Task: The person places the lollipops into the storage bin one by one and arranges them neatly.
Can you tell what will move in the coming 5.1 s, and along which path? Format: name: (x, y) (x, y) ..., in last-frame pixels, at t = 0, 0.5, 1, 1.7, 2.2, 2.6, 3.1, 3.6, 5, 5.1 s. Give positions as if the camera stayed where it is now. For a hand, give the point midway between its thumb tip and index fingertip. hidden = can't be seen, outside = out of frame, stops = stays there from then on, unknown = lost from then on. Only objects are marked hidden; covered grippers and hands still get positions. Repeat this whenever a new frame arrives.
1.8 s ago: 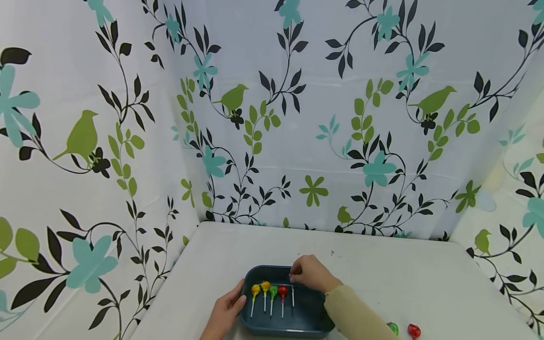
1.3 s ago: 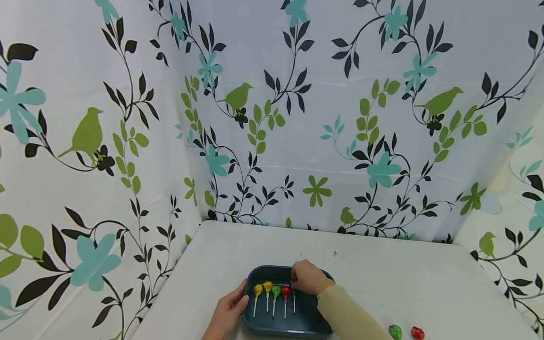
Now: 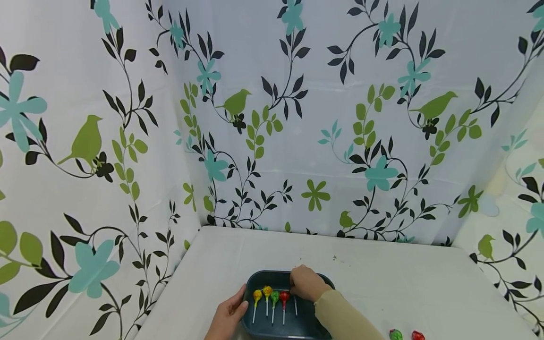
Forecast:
red lollipop: (417, 336) (417, 336) (417, 336) (417, 336) (417, 336) (417, 336) (419, 337) (425, 312) (301, 283) (298, 284)
right hand: (288, 291) (289, 288) (322, 270) (439, 274) (428, 306) (417, 326) (408, 333) (416, 307) (295, 277) (291, 278)

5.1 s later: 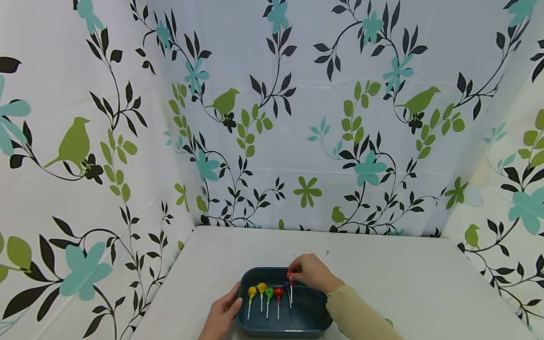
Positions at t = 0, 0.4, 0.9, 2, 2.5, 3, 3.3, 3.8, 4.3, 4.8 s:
red lollipop: (291, 280) (293, 285) (296, 296) stops
right hand: (284, 274) (286, 280) (291, 290) (290, 290) (291, 283) (349, 256) (406, 258) (418, 280) (397, 309) (375, 319)

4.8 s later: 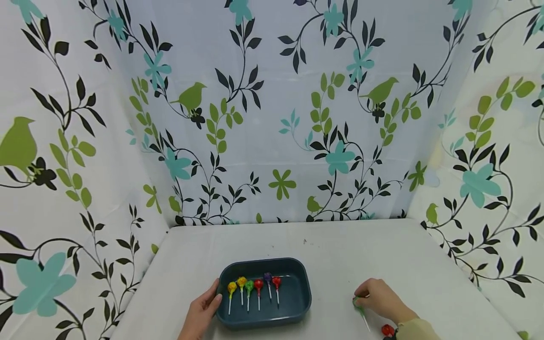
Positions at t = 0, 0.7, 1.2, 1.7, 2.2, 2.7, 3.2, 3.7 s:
green lollipop: (360, 306) (344, 277) (304, 254) (284, 277) (284, 291) stops
right hand: (349, 300) (335, 271) (297, 252) (275, 269) (276, 283) stops

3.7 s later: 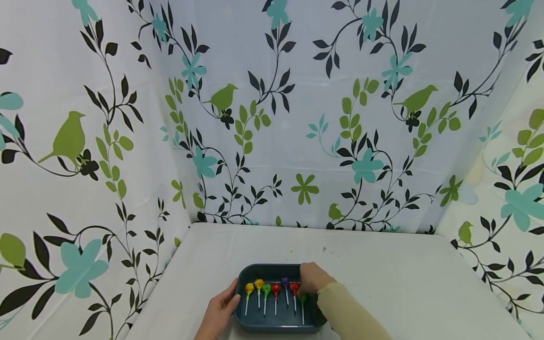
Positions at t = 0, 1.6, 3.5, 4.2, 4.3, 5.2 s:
red lollipop: outside outside hidden (339, 282) (332, 279) (304, 281)
right hand: (295, 289) (425, 299) unknown

